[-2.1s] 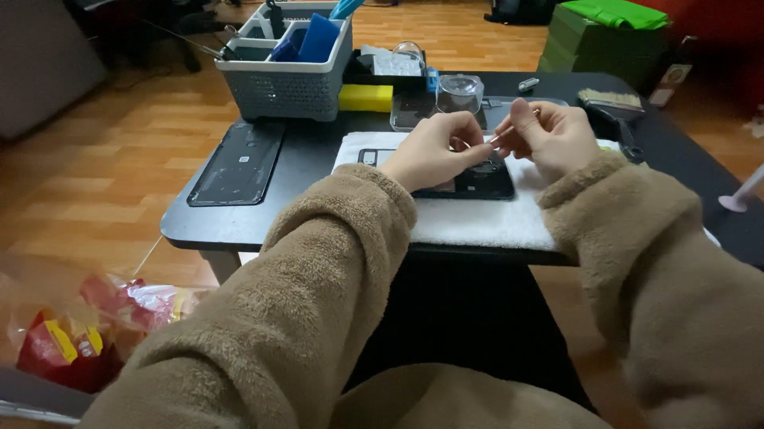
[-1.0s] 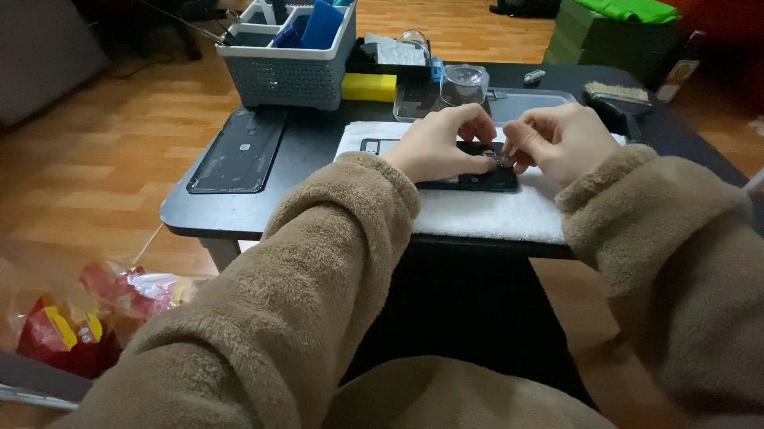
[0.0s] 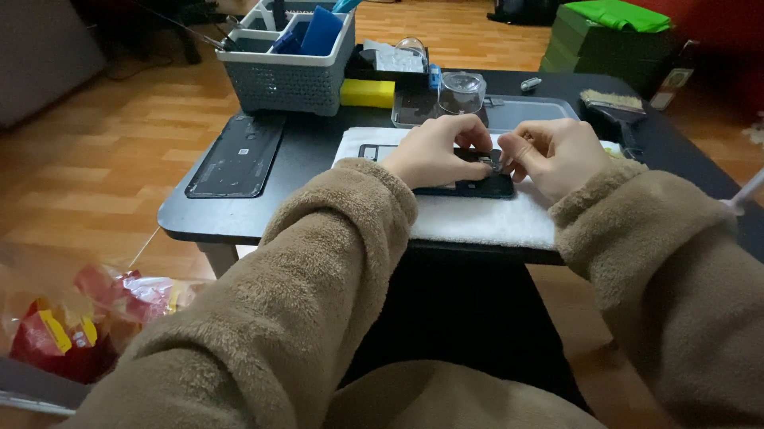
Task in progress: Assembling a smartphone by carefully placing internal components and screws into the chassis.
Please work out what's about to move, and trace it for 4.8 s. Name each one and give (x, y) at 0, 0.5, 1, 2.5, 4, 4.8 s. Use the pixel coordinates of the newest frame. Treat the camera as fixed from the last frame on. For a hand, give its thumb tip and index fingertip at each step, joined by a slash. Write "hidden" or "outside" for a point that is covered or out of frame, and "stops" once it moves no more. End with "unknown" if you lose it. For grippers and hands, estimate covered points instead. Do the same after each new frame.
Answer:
left hand: (491, 173)/(493, 150) (488, 172)/(491, 149) (500, 165)/(489, 126) (496, 173)/(490, 151) stops
right hand: (496, 130)/(499, 161) (493, 132)/(496, 164) (496, 131)/(496, 165) (491, 150)/(510, 168) (490, 148)/(509, 169) (494, 162)/(496, 160)

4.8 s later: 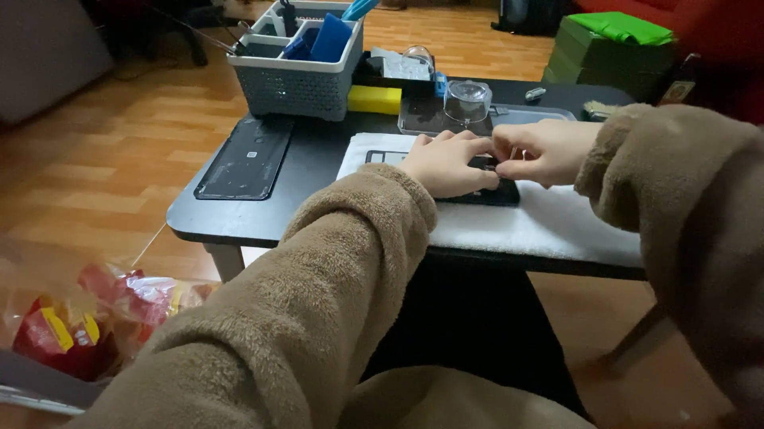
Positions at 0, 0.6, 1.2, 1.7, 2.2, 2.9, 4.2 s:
opened black smartphone chassis: (446, 186) (447, 185) (446, 183) (446, 185) (447, 185) (446, 185) (448, 170)
thin metal screwdriver: (521, 154) hidden hidden hidden hidden hidden (546, 153)
left hand: (508, 180)/(497, 160) (505, 178)/(495, 160) (506, 177)/(497, 156) (499, 180)/(498, 158) (500, 178)/(497, 157) (503, 175)/(498, 158) (479, 194)/(454, 153)
right hand: (502, 169)/(503, 167) (499, 155)/(515, 173) (485, 154)/(508, 180) (485, 152)/(538, 183) (491, 154)/(511, 178) (486, 168)/(492, 173) (531, 134)/(549, 176)

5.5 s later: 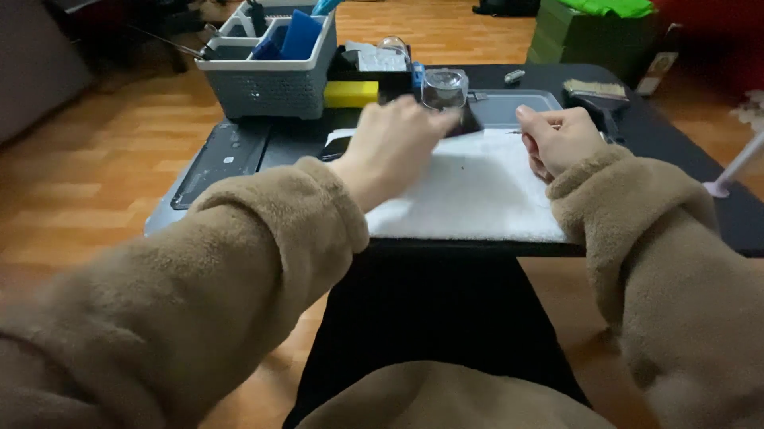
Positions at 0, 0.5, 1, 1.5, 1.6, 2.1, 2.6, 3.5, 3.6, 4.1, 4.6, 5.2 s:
opened black smartphone chassis: (403, 133) (387, 53) (387, 155) (399, 164) (401, 172) (405, 178) stops
thin metal screwdriver: (525, 131) hidden hidden hidden hidden hidden hidden hidden hidden (459, 123) (456, 122) (470, 115)
left hand: (426, 131)/(447, 121) (392, 63)/(412, 22) (403, 150)/(417, 145) (434, 151)/(454, 128) (449, 155)/(457, 140) (466, 157)/(462, 146) (464, 157)/(460, 148) (456, 143)/(454, 134) (448, 140)/(449, 122) (447, 143)/(450, 136) (448, 134)/(444, 136) (448, 133)/(448, 132)
right hand: (522, 112)/(528, 152) (468, 167)/(467, 172) (469, 113)/(478, 116) (462, 101)/(469, 100) (466, 90)/(475, 94) (453, 92)/(454, 89) (454, 94)/(455, 86) (451, 90)/(458, 100) (454, 110)/(454, 126) (449, 132)/(460, 153) (465, 119)/(458, 122) (468, 101)/(459, 117)

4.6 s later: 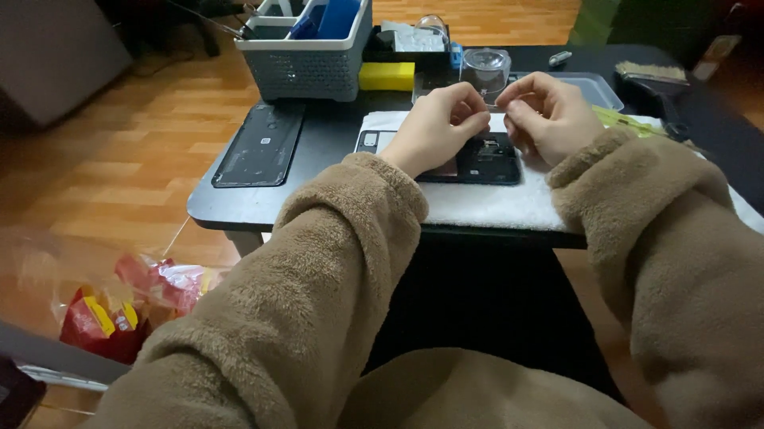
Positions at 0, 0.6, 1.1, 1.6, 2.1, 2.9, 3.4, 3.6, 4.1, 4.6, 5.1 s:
thin metal screwdriver: (499, 105) (516, 97) (511, 104) (510, 103) (514, 97) (501, 104) (504, 132) (507, 128) (513, 129) (495, 127) (498, 129)
left hand: (489, 118)/(485, 120) (490, 116)/(490, 115) (490, 117)/(487, 118) (488, 114)/(484, 114) (488, 114)/(484, 114) (495, 123)/(483, 119) (497, 147)/(498, 125) (491, 143)/(497, 125) (487, 142)/(496, 128) stops
right hand: (508, 102)/(500, 105) (515, 81)/(502, 100) (512, 85)/(498, 106) (505, 97)/(502, 113) (501, 95)/(498, 105) (496, 95)/(496, 106) (505, 139)/(500, 143) (500, 137)/(498, 145) (502, 141)/(506, 151) (495, 132)/(501, 133) (503, 136)/(503, 143)

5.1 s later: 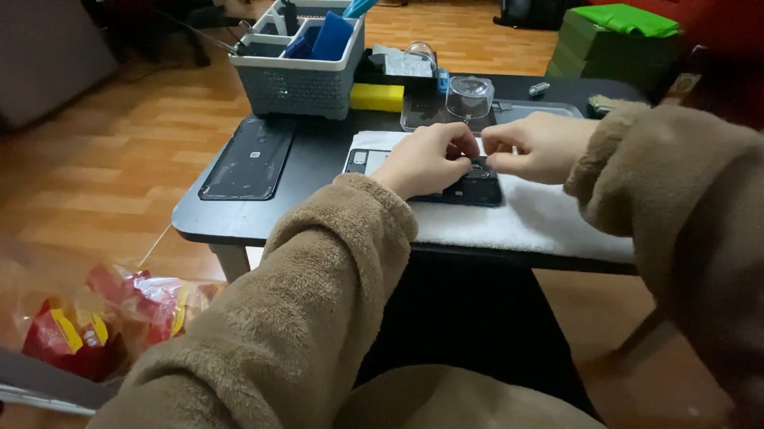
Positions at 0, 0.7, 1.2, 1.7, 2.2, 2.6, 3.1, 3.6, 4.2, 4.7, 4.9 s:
thin metal screwdriver: (483, 154) (478, 154) (480, 151) (479, 153) (478, 148) (479, 155) (481, 156) (478, 148) (476, 158) (475, 159) (508, 143)
right hand: (489, 161)/(488, 167) (480, 165)/(488, 171) (485, 159)/(481, 168) (484, 165)/(488, 173) (481, 165)/(488, 172) (480, 165)/(486, 155) (480, 162)/(491, 155) (480, 160)/(487, 166) (481, 152)/(506, 182) (485, 152)/(512, 181) (491, 129)/(531, 170)

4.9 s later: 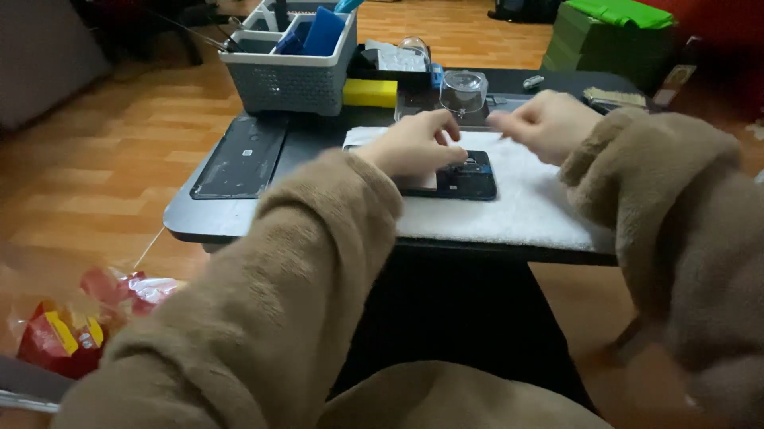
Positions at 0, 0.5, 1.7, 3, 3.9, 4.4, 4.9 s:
opened black smartphone chassis: (420, 176) (421, 169) (406, 102) (439, 176) stops
left hand: (467, 155)/(463, 143) (438, 178)/(420, 159) (411, 114)/(429, 90) (477, 151)/(464, 154) (464, 152)/(460, 149) stops
right hand: (485, 122)/(526, 164) (511, 124)/(525, 158) (516, 130)/(509, 138) (486, 95)/(489, 101) (470, 103)/(474, 89) (470, 103)/(477, 89) (470, 93)/(476, 88)

